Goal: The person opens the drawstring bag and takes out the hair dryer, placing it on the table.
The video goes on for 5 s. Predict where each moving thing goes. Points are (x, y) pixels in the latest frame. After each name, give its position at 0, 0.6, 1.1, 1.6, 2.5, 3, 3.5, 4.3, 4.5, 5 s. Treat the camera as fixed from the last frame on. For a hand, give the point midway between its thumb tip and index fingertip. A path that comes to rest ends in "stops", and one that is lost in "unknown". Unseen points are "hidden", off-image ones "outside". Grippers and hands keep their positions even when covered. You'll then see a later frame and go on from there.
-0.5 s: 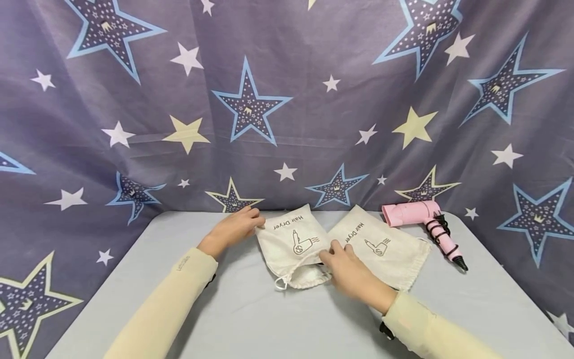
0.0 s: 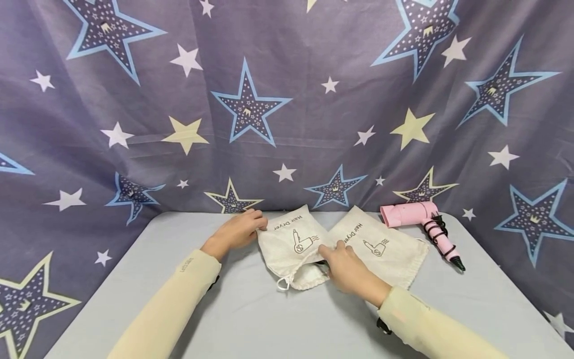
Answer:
cream drawstring hair dryer bag: (294, 247) (291, 246) (286, 247) (287, 247) (282, 250) (279, 252) (278, 256) (274, 260) (274, 260) (266, 259)
dark green hair dryer: (321, 262) (322, 259) (323, 259) (323, 258) (325, 254) (325, 249) (326, 248) (328, 245) (328, 245) (320, 243)
left hand: (251, 229) (244, 231) (236, 233) (240, 235) (230, 243) (253, 240) (284, 234) (266, 224) (262, 224) (248, 223)
right hand: (321, 263) (325, 258) (326, 258) (325, 258) (330, 255) (327, 249) (326, 249) (325, 242) stops

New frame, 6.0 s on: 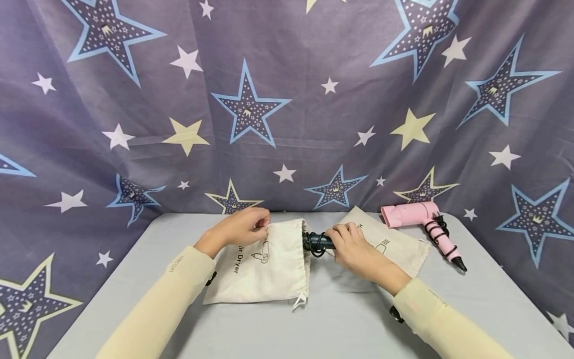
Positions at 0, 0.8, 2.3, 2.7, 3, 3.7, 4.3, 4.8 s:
cream drawstring hair dryer bag: (260, 262) (256, 266) (255, 270) (256, 270) (257, 271) (256, 268) (251, 261) (244, 262)
left hand: (256, 228) (258, 227) (254, 232) (267, 245) (279, 263) (281, 284) (263, 282) (237, 285)
right hand: (324, 240) (327, 240) (334, 238) (333, 237) (334, 237) (335, 237) (335, 237) (340, 239)

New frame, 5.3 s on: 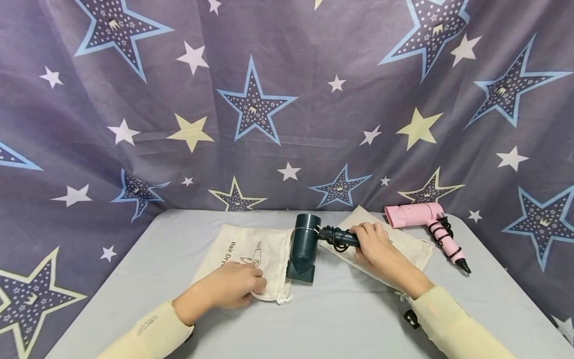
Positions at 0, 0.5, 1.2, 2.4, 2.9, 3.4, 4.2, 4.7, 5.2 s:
dark green hair dryer: (315, 238) (318, 236) (316, 229) (289, 217) stops
left hand: (242, 291) (225, 292) (254, 297) (230, 311) (224, 312) stops
right hand: (347, 239) (351, 237) (349, 233) (315, 231) (303, 231) (302, 234) (302, 238) stops

